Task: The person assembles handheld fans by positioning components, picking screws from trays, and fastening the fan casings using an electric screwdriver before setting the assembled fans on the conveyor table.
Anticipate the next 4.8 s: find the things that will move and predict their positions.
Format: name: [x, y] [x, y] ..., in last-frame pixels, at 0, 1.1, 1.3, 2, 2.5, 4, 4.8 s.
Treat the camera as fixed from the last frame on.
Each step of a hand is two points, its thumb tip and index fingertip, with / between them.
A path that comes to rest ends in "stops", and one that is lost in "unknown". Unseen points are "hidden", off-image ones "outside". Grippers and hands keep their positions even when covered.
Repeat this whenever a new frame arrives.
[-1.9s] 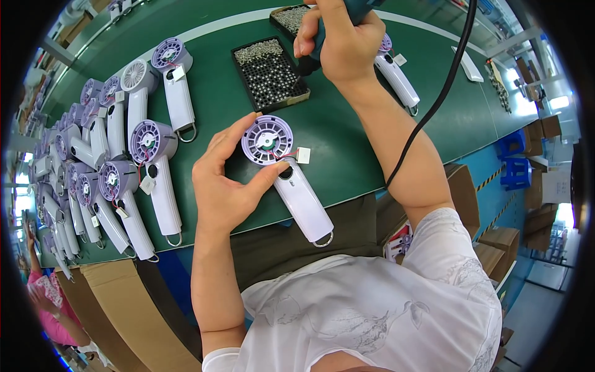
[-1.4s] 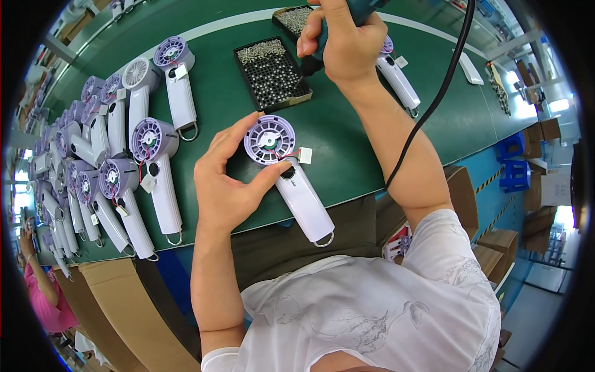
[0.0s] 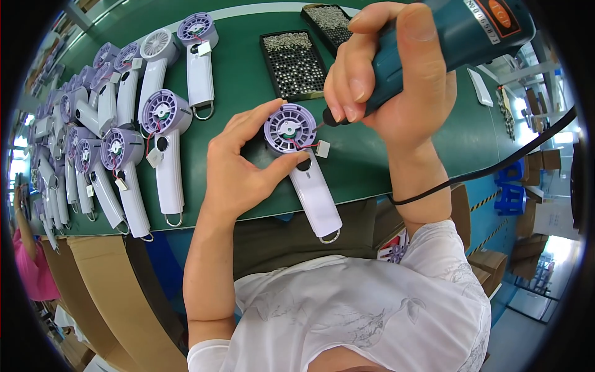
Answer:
teal electric screwdriver: [432, 51] [347, 88] [308, 168] [452, 116] [434, 49] [413, 152] [382, 172]
white and purple handheld fan: [306, 172] [303, 180] [321, 185] [457, 108] [431, 62] [468, 74] [468, 74]
white and purple handheld fan: [417, 83] [417, 83] [417, 83] [417, 83] [417, 83] [352, 151] [320, 163]
left hand: [300, 157]/[283, 106] [280, 146]/[265, 115] [282, 143]/[264, 99] [273, 135]/[265, 104] [306, 147]/[292, 95] [338, 149]/[360, 134] [333, 170]/[335, 170]
right hand: outside/[347, 7] [285, 205]/[290, 135] [318, 195]/[330, 143] [440, 137]/[450, 116] [428, 67]/[439, 73] [380, 194]/[358, 160] [344, 219]/[341, 182]

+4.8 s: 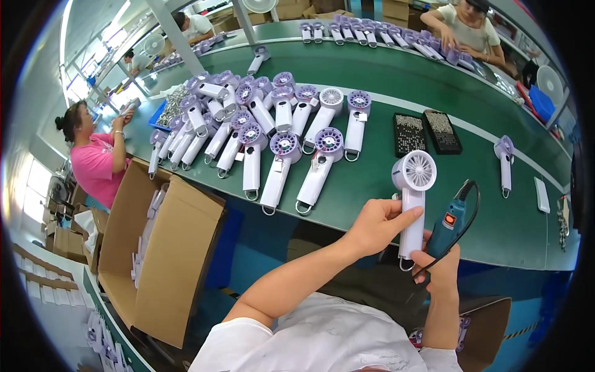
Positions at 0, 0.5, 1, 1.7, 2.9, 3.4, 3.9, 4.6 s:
teal electric screwdriver: [446, 231] [464, 235] [471, 236] [475, 242] [453, 236] [554, 239] [470, 96] [452, 110]
white and purple handheld fan: [413, 203] [432, 200] [441, 208] [446, 209] [444, 201] [392, 172] [387, 161] [389, 157]
left hand: [418, 211]/[418, 218] [369, 133]/[366, 149] [301, 123]/[254, 102] [147, 138]/[139, 144] [425, 222]/[427, 220] [392, 193]/[392, 195] [387, 184]/[387, 190] [389, 187]/[388, 191]
right hand: [412, 255]/[417, 235] [431, 252]/[435, 229] [439, 251]/[443, 231] [443, 248]/[447, 232] [423, 251]/[432, 226] [546, 272]/[530, 199] [500, 99]/[449, 73] [440, 86]/[434, 96]

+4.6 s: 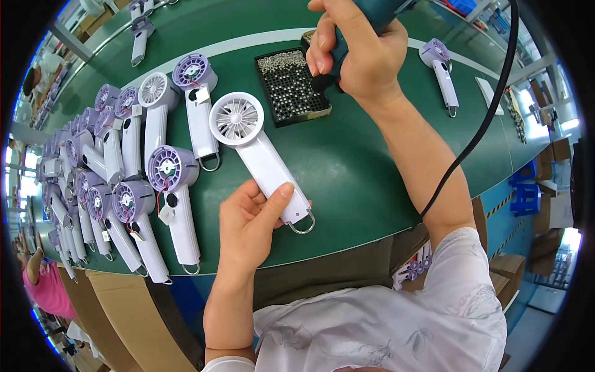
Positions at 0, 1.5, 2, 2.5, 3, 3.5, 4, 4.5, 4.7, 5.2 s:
teal electric screwdriver: [358, 28] [371, 22] [478, 201] [459, 217] [445, 249] [431, 247] [452, 246] [476, 72] [465, 68] [470, 65]
white and purple handheld fan: [259, 158] [265, 151] [264, 145] [265, 148] [268, 145] [273, 141] [276, 145] [317, 185] [318, 174] [343, 175]
left hand: [284, 184]/[288, 181] [290, 177]/[291, 174] [291, 172]/[291, 172] [293, 173]/[291, 172] [296, 174]/[294, 172] [299, 169]/[297, 174] [299, 176]/[290, 179] [296, 222]/[299, 200] [311, 210]/[310, 190] [292, 43]/[268, 37]
right hand: outside/[314, 11] [327, 13]/[318, 25] [515, 176]/[451, 171] [481, 220]/[395, 192] [404, 271]/[352, 224] [351, 276]/[342, 236] [361, 287]/[327, 243] [462, 54]/[443, 48] [450, 49]/[430, 49] [452, 48]/[437, 49]

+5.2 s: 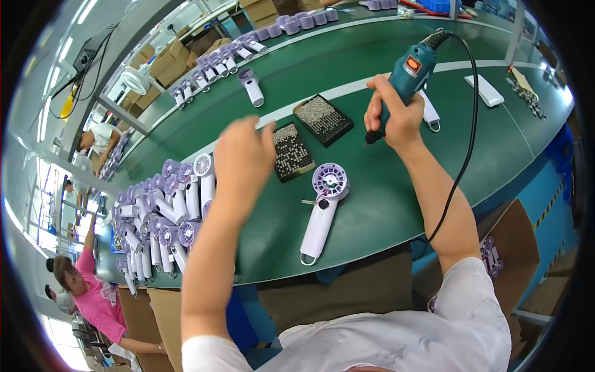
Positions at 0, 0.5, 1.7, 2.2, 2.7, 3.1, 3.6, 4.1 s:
teal electric screwdriver: [403, 84] [394, 97] [399, 99] [375, 125] [363, 145] [365, 146] [363, 149] [368, 123]
white and purple handheld fan: [324, 208] [324, 208] [324, 208] [324, 208] [324, 210] [289, 199] [279, 210] [301, 232]
white and purple handheld fan: [251, 87] [259, 87] [256, 149] [251, 166] stops
left hand: [274, 129]/[261, 128] [271, 88]/[263, 87] [274, 170]/[272, 171] [291, 183]/[273, 190] [333, 227]/[312, 218] [273, 212]/[303, 200] [247, 221]/[298, 202] [316, 241]/[295, 238]
right hand: [377, 81]/[371, 88] [364, 104]/[362, 107] [380, 100]/[371, 98] [354, 96]/[352, 106] [345, 97]/[344, 106] [346, 100]/[346, 110] [342, 100]/[347, 119] [341, 110]/[340, 116]

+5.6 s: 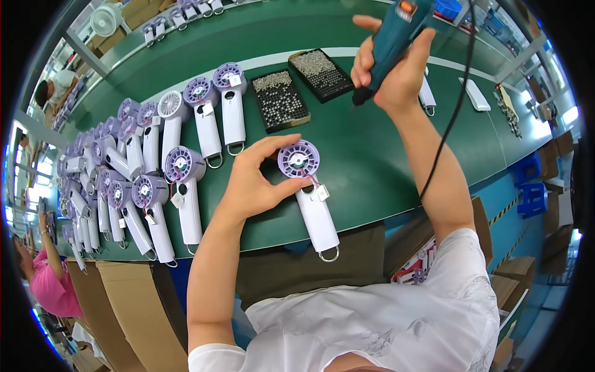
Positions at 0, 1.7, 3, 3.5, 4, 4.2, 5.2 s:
teal electric screwdriver: [390, 42] [310, 48] [367, 79] [271, 80] [248, 93] [288, 93] [320, 48]
white and purple handheld fan: [310, 193] [311, 194] [309, 197] [303, 208] [308, 204] [311, 204] [313, 195]
left hand: [303, 185]/[296, 139] [309, 185]/[296, 142] [309, 186]/[296, 142] [287, 181]/[283, 159] [289, 179]/[285, 153] [301, 183]/[291, 148] [312, 183]/[296, 142]
right hand: [414, 27]/[356, 25] [279, 43]/[274, 52] [316, 64]/[303, 77] [242, 124]/[245, 100] [227, 145]/[227, 112] [245, 137]/[249, 134] [293, 26]/[292, 42]

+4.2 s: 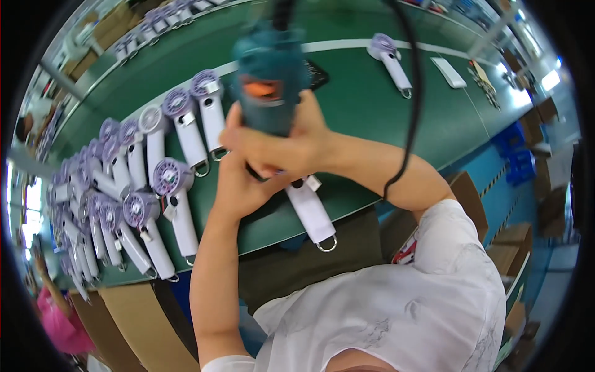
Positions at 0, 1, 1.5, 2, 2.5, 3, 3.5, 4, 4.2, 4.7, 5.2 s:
teal electric screwdriver: [270, 88] [295, 43] [329, 25] [323, 32] [320, 26] [344, 40] [321, 48] [287, 64] [283, 62] [316, 30] [287, 47]
right hand: [232, 136]/[235, 134] [266, 24]/[266, 40] [311, 3]/[308, 16] [305, 8]/[303, 22] [298, 9]/[298, 26] [314, 4]/[291, 26] [274, 42]/[268, 59] [240, 98]/[245, 101] [239, 99]/[245, 102] [281, 10]/[274, 25] [255, 40]/[255, 51]

